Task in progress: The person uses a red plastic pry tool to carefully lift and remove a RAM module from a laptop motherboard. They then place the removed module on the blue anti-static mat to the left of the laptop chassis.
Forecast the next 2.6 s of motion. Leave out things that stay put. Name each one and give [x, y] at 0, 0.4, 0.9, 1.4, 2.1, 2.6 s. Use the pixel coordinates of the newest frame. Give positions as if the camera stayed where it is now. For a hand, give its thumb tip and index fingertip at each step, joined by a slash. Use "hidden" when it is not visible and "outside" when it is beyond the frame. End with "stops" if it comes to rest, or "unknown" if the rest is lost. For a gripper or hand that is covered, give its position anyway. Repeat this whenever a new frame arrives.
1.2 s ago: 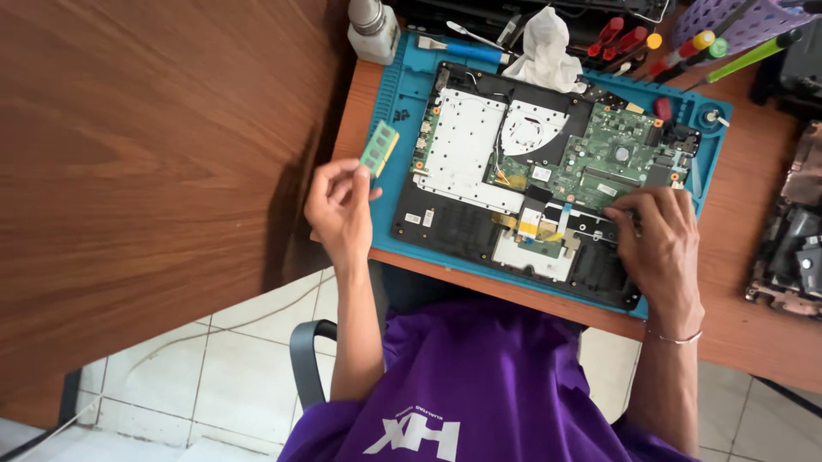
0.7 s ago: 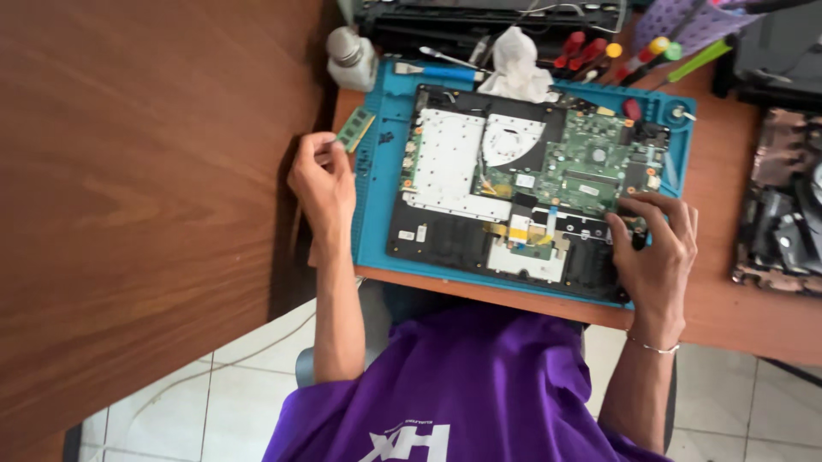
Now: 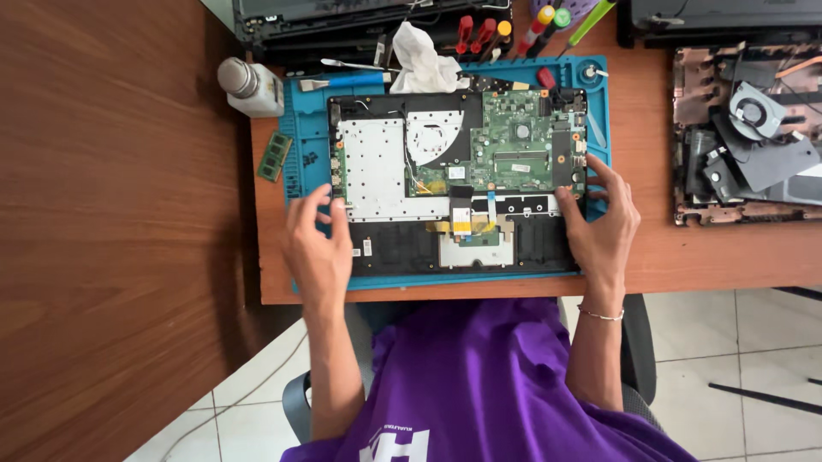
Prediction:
left hand: [339, 201]/[329, 188] [344, 204]/[331, 188] [396, 192]/[391, 170] [408, 179]/[407, 167] [411, 179]/[411, 161] [413, 180]/[412, 168]
right hand: [560, 189]/[588, 155] [563, 186]/[583, 160] [450, 201]/[457, 179] [441, 185]/[444, 179] [465, 205]/[464, 188] [456, 185]/[458, 160]

